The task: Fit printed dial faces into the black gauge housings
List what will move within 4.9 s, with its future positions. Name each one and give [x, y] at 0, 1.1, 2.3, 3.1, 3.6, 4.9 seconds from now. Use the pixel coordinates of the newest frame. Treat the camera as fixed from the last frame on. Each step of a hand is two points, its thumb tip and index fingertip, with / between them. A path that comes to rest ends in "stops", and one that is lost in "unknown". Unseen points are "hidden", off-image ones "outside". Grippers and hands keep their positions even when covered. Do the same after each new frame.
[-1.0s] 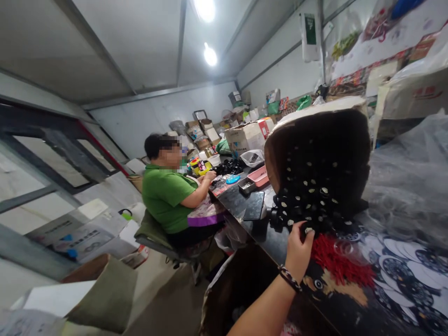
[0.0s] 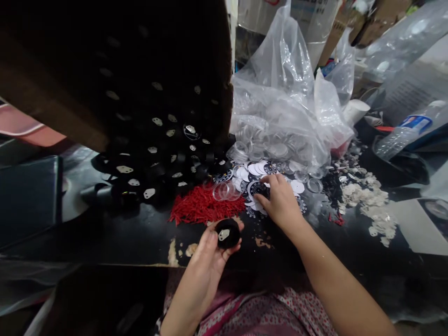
black round gauge housing: [227, 233] [242, 226] [217, 224] [218, 229] [219, 230] [236, 235]
black printed dial face: [260, 192] [245, 226] [218, 223] [219, 229] [219, 229] [238, 235]
small red gauge needle: hidden hidden [237, 222] [234, 231] [238, 235] [241, 233]
left hand: [217, 228]/[224, 221] [238, 231]/[239, 216] [220, 223]/[221, 212] [218, 230]/[224, 226] [223, 233]/[218, 215] [237, 238]/[239, 221]
right hand: [257, 193]/[259, 181] [252, 218]/[253, 220] [236, 224]/[240, 224] [239, 229]/[235, 231] [245, 234]/[245, 239] [246, 236]/[245, 239]

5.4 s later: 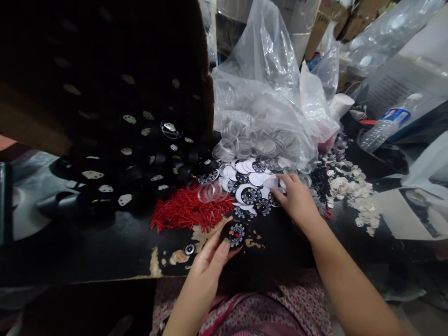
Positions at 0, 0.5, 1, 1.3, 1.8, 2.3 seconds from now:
black round gauge housing: [234, 234] [233, 241] [239, 250] [244, 248] hidden hidden
clear round gauge cover: [282, 184] [234, 238] hidden hidden hidden hidden
left hand: [222, 238]/[225, 220] [230, 232]/[235, 217] [246, 250]/[245, 232] [251, 252]/[252, 237] unknown
right hand: [275, 187]/[276, 177] [242, 231]/[225, 222] [244, 220]/[247, 241] [230, 237]/[250, 242] [272, 191]/[276, 187] [266, 178]/[266, 174]

